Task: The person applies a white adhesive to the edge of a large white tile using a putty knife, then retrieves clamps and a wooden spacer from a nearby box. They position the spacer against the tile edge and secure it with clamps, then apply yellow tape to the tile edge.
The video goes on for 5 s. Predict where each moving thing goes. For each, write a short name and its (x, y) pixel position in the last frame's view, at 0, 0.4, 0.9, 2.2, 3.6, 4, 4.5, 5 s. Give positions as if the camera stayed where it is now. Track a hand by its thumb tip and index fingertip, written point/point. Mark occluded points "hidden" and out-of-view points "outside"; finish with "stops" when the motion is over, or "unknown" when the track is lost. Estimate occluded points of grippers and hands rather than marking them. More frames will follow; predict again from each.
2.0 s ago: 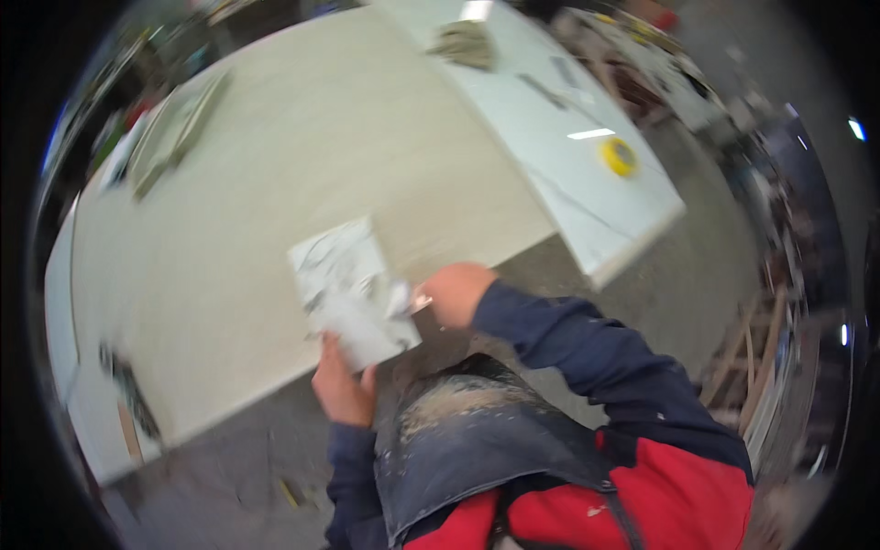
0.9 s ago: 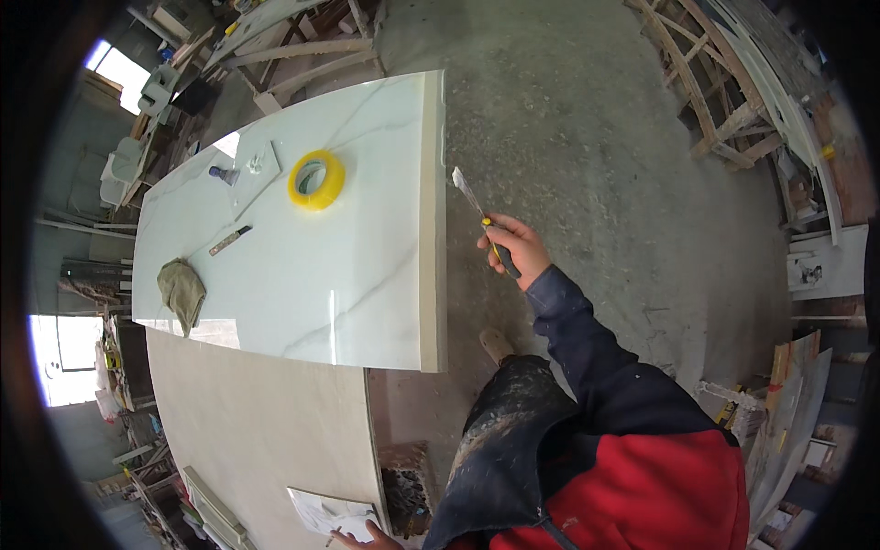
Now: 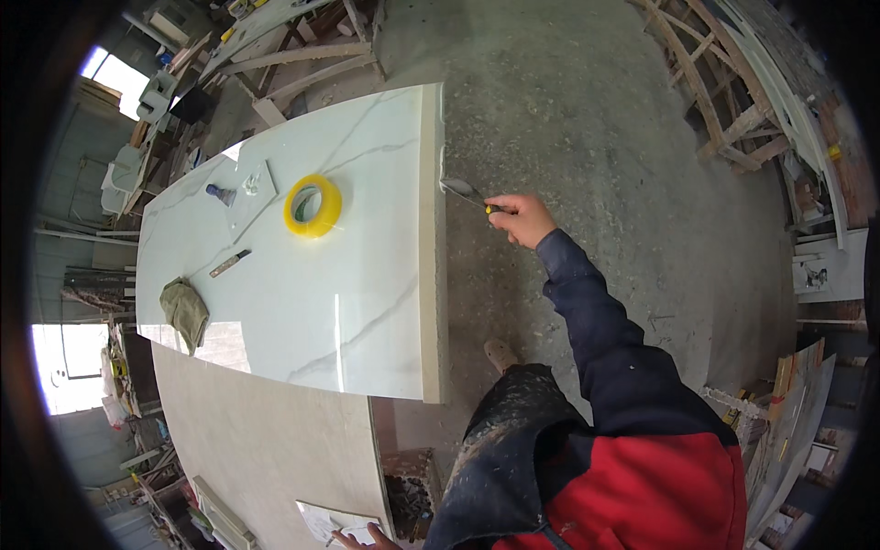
putty knife with black and yellow handle: (484, 205) (499, 231) (471, 270) (343, 533) (488, 373) (477, 370) (489, 376) (405, 473)
cigarette: (330, 540) (325, 537) (335, 546) (366, 541) (324, 533) (333, 543) (330, 545) outside
left hand: (373, 523)/(333, 533) (364, 525)/(326, 529) (371, 533)/(335, 538) (402, 531)/(365, 541) (370, 527)/(328, 528) (376, 534)/(338, 536) (373, 537)/(334, 538) outside
right hand: (493, 218)/(487, 205) (509, 241)/(503, 225) (477, 280)/(473, 262) (361, 512)/(349, 505) (498, 368)/(490, 348) (484, 373)/(482, 351) (498, 382)/(501, 359) (434, 471)/(423, 445)

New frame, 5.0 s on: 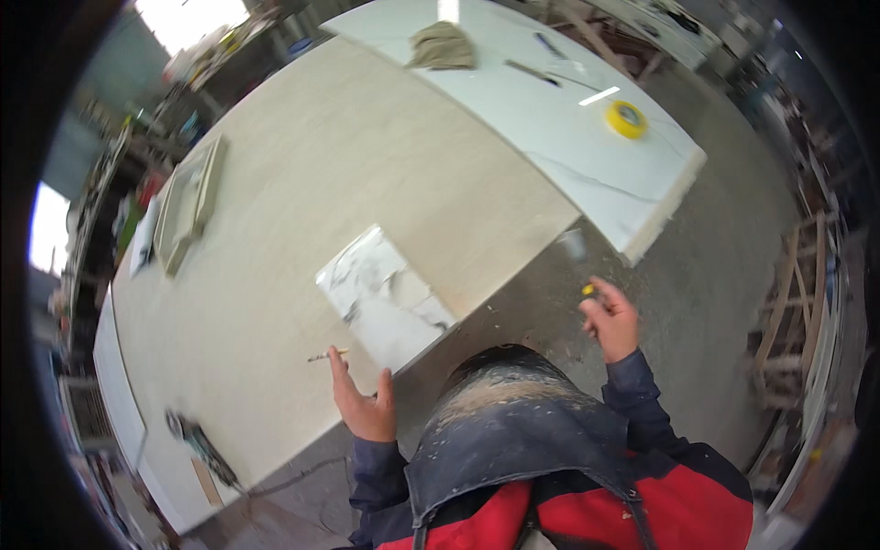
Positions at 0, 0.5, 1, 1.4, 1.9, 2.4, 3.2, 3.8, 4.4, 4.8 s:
putty knife with black and yellow handle: (583, 275) (398, 323) (417, 318) stops
putty knife with blue handle: (553, 48) (553, 48) (553, 48) (553, 48) (553, 48) (553, 48) (554, 52) (576, 68) (597, 39) (703, 67)
plain grey tile palette with white adhesive: (577, 74) (577, 74) (577, 74) (577, 74) (577, 74) (577, 74) (567, 92) (572, 94) (630, 60) (731, 113)
cigarette: (325, 356) (298, 419) (671, 302) (833, 297) (816, 177) hidden hidden hidden hidden hidden
left hand: (384, 375)/(333, 351) (346, 419)/(304, 408) (678, 372)/(659, 290) (834, 306)/(844, 297) (815, 182)/(824, 178) (733, 105)/(711, 99) (585, 108)/(575, 121) (595, 119)/(593, 137) (651, 89)/(636, 94) (755, 157)/(731, 151)
right hand: (585, 302)/(587, 279) (405, 326)/(402, 334) (599, 330)/(578, 319) (740, 281)/(729, 276) (755, 199)/(749, 198) (708, 112)/(701, 112) (548, 51)/(535, 46) (584, 76)/(581, 86) (596, 50)/(591, 53) (684, 68)/(683, 68)

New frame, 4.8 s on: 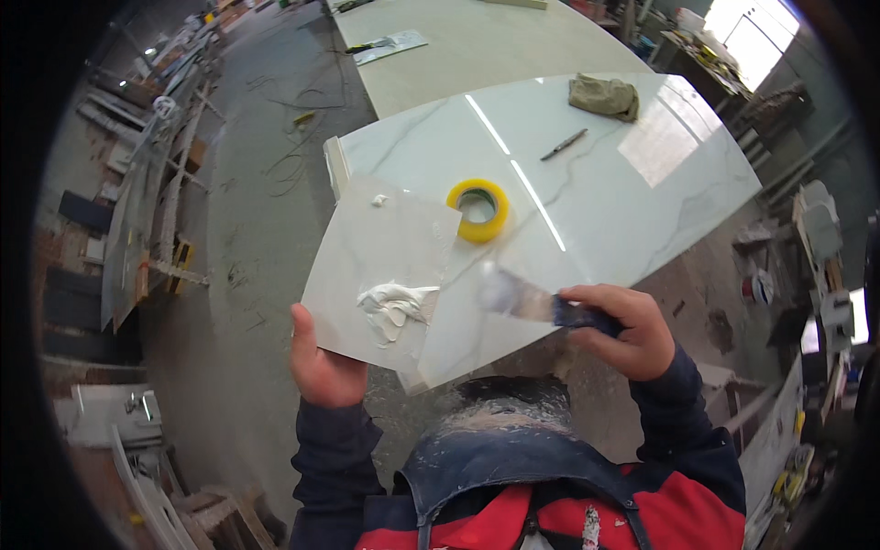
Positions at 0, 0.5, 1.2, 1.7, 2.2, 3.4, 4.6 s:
putty knife with blue handle: (553, 308) (434, 426) (390, 377) (349, 326) (373, 306) (296, 145) (324, 227)
plain grey tile palette with white adhesive: (381, 279) (359, 314) (382, 127) (404, 132) (400, 116) (382, 96) (399, 81)
left hand: (288, 307)/(336, 271) (281, 304)/(339, 285) (319, 97)/(359, 105) (380, 77)/(399, 104) (375, 63)/(396, 88) (388, 51)/(398, 76) (392, 32)/(403, 56)
right hand: (583, 334)/(569, 294) (475, 449)/(465, 423) (379, 399)/(395, 386) (339, 325)/(356, 334) (369, 293)/(380, 308) (280, 159)/(291, 165) (328, 233)/(338, 248)

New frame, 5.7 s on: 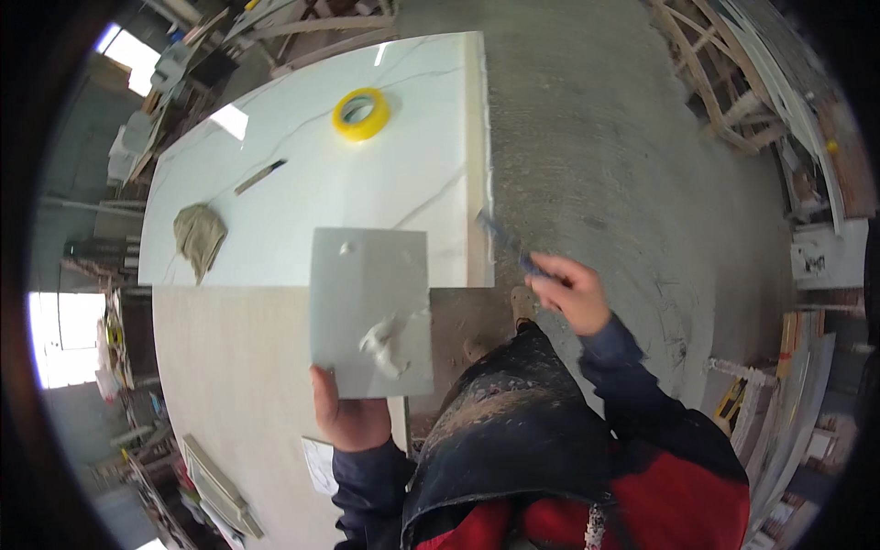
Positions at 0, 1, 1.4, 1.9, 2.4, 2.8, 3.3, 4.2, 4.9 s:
putty knife with blue handle: (520, 256) (518, 307) (516, 318) (467, 375) (446, 379) (427, 403) (579, 155) (487, 70) (487, 66)
plain grey tile palette with white adhesive: (370, 313) (345, 338) (347, 341) (371, 330) (324, 334) (312, 351) (311, 316) (383, 167) (404, 153)
left hand: (306, 370)/(334, 326) (292, 397)/(311, 355) (298, 398)/(316, 359) (315, 378)/(343, 339) (291, 393)/(306, 348) (291, 411)/(302, 365) (276, 374)/(291, 333) (364, 178)/(354, 200) (400, 166)/(384, 190)
right hand: (535, 284)/(530, 261) (527, 319)/(524, 302) (521, 339)/(525, 317) (508, 390)/(496, 361) (507, 390)/(491, 363) (493, 405)/(468, 385) (593, 178)/(569, 176) (495, 83)/(492, 73) (495, 78)/(491, 68)

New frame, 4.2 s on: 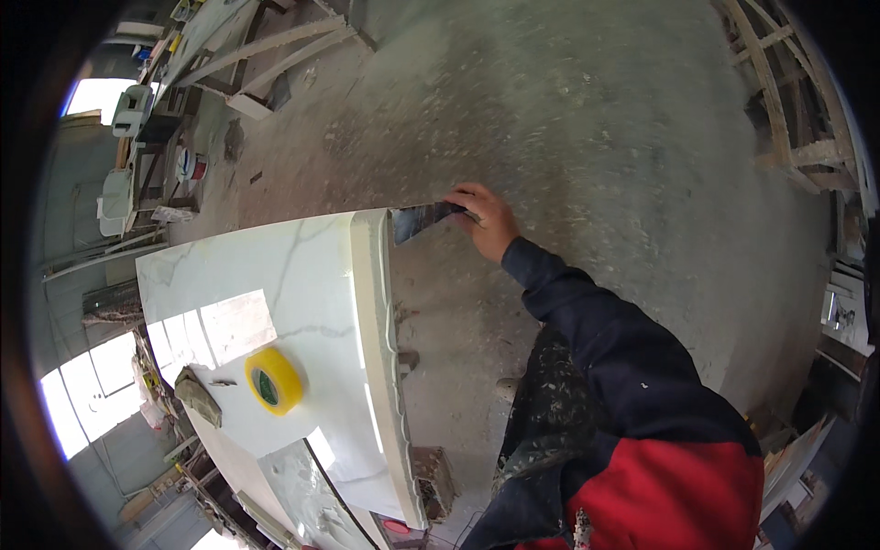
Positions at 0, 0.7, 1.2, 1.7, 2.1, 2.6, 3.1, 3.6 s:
putty knife with blue handle: (433, 213) (436, 193) (460, 261) outside (372, 535) (338, 509) stops
plain grey tile palette with white adhesive: (314, 500) (324, 517) (343, 537) outside (355, 524) (345, 527) stops
long narrow beige tile edge strip: (385, 371) (385, 371) (385, 371) (385, 371) (385, 371) (385, 371) (405, 392) (413, 378)
left hand: (308, 549)/(307, 520) outside/(323, 534) outside/(337, 546) outside (369, 539)/(357, 525) (397, 538)/(394, 523) (406, 492)/(420, 500) (410, 489)/(414, 489)
right hand: (455, 215)/(448, 198) (458, 194)/(449, 179) (479, 273)/(476, 251) (429, 543)/(406, 543) (391, 528)/(375, 516) (364, 508)/(346, 497) (396, 344)/(388, 323) (453, 228)/(452, 227)

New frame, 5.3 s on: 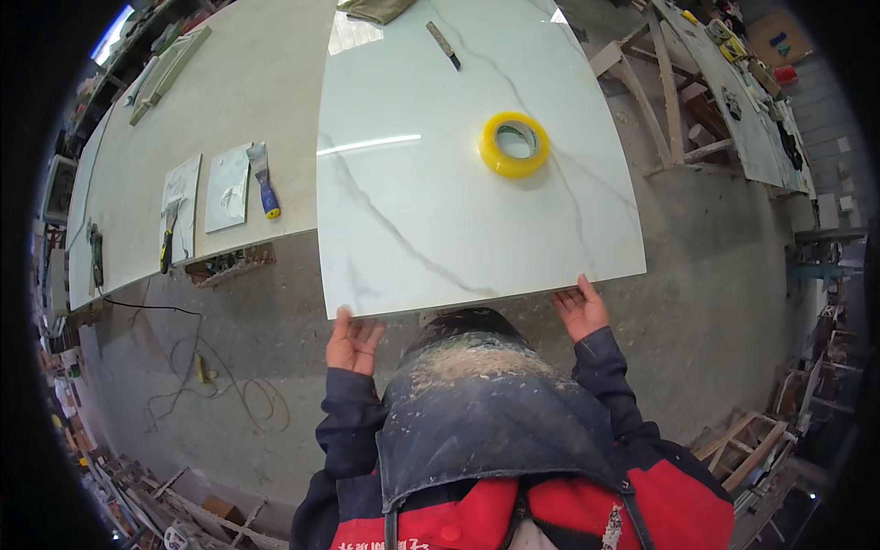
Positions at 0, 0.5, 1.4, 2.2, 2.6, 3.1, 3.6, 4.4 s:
left hand: (342, 312)/(353, 305) (356, 303)/(365, 295) (377, 299)/(383, 288) (361, 292)/(371, 281) (356, 289)/(366, 273) (350, 294)/(359, 276) (356, 301)/(360, 280) (359, 296)/(366, 279)
right hand: (584, 276)/(570, 275) (576, 271)/(568, 267) (579, 269)/(575, 265) (571, 271)/(560, 263) (570, 274)/(559, 266) (574, 273)/(560, 258) (580, 283)/(567, 255) (558, 282)/(552, 269)

